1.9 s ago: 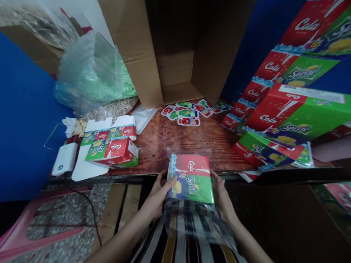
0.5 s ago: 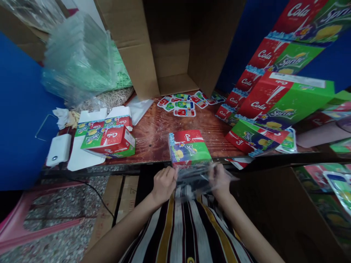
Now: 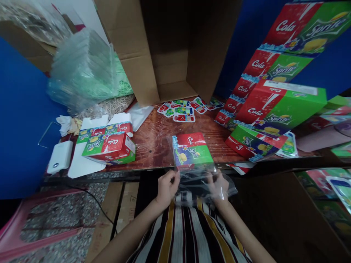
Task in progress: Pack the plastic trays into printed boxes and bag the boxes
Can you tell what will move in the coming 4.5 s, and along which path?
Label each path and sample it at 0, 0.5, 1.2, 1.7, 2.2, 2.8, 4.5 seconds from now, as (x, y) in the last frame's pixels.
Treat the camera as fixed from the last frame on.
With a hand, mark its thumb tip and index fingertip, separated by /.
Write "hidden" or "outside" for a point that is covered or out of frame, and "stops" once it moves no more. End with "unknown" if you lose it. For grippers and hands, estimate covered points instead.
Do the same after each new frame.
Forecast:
red and green Cola/Sprite box: (192, 152) (191, 152) (191, 152) (191, 152) (191, 152) (191, 152) (186, 129)
clear plastic bag: (196, 169) (196, 170) (196, 170) (197, 170) (197, 167) (194, 164) (184, 129)
left hand: (179, 175)/(176, 184) (171, 183)/(170, 181) (184, 199)/(176, 198) (186, 195)/(181, 199) (186, 189)/(182, 190) (185, 185)/(181, 189) unknown
right hand: (208, 171)/(210, 173) (201, 187)/(201, 191) (177, 209)/(180, 205) (208, 197)/(213, 206) (229, 199)/(229, 196) (216, 181)/(217, 186) (203, 124)/(204, 126)

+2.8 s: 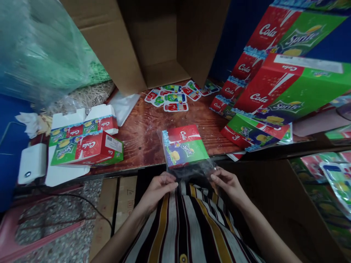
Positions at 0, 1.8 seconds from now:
red and green Cola/Sprite box: (185, 147) (178, 120)
clear plastic bag: (188, 159) (176, 121)
right hand: (212, 177)/(213, 181) (196, 114)/(198, 116)

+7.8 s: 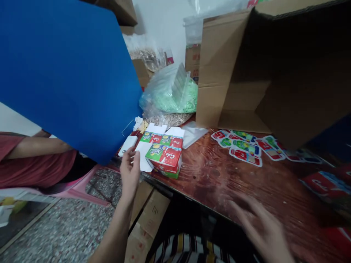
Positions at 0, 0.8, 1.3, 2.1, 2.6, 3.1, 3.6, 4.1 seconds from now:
red and green Cola/Sprite box: (165, 159) (235, 184) (247, 190) (245, 190) stops
clear plastic bag: hidden hidden hidden (197, 131) (197, 127) (228, 157) (229, 172) (247, 229)
left hand: (140, 153)/(136, 148) (201, 175)/(202, 170) (190, 142)/(191, 141) (196, 133)/(194, 136) (186, 105)/(191, 113) unknown

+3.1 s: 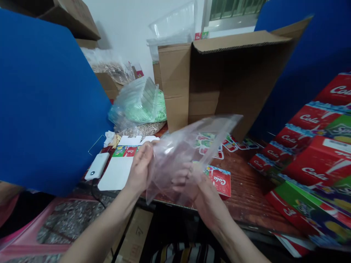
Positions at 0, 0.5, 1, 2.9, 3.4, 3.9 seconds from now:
clear plastic bag: (186, 157) (190, 170) (208, 214) (200, 189) (205, 187) (219, 202)
right hand: (195, 170)/(185, 166) (209, 173)/(207, 168) (214, 184)/(208, 185) (201, 164)/(193, 158) (223, 159)/(217, 152) (254, 243)/(237, 201)

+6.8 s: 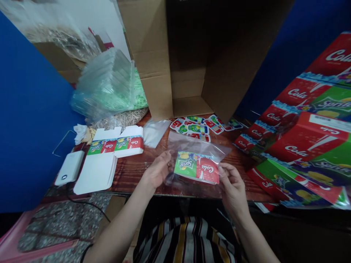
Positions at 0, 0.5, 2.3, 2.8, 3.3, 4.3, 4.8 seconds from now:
red and green Cola/Sprite box: (197, 169) (197, 169) (190, 166) (196, 167) (194, 166) (197, 167) (197, 169)
clear plastic bag: (196, 163) (196, 166) (184, 161) (192, 160) (198, 172) (199, 162) (199, 164)
left hand: (172, 154)/(174, 152) (174, 170)/(172, 159) (165, 166)/(171, 155) (173, 166)/(179, 150) (182, 175)/(177, 149) (182, 180)/(182, 151) (181, 183)/(182, 150)
right hand: (220, 168)/(219, 166) (221, 176)/(222, 170) unknown

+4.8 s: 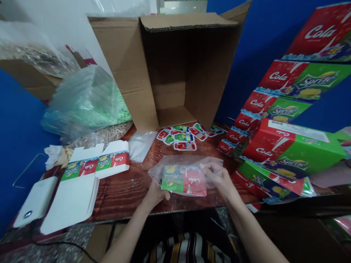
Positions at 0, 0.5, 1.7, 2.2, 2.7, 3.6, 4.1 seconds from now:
left hand: (168, 199)/(169, 162) (171, 196)/(170, 162) (177, 190)/(171, 163) (173, 190)/(170, 163) (172, 194)/(170, 163) (180, 200)/(168, 165) (176, 203)/(166, 166)
right hand: (201, 166)/(204, 172) (202, 163)/(206, 173) (203, 171)/(206, 177) (202, 168)/(204, 172) (202, 165)/(202, 170) (216, 173)/(199, 160) (221, 174)/(200, 161)

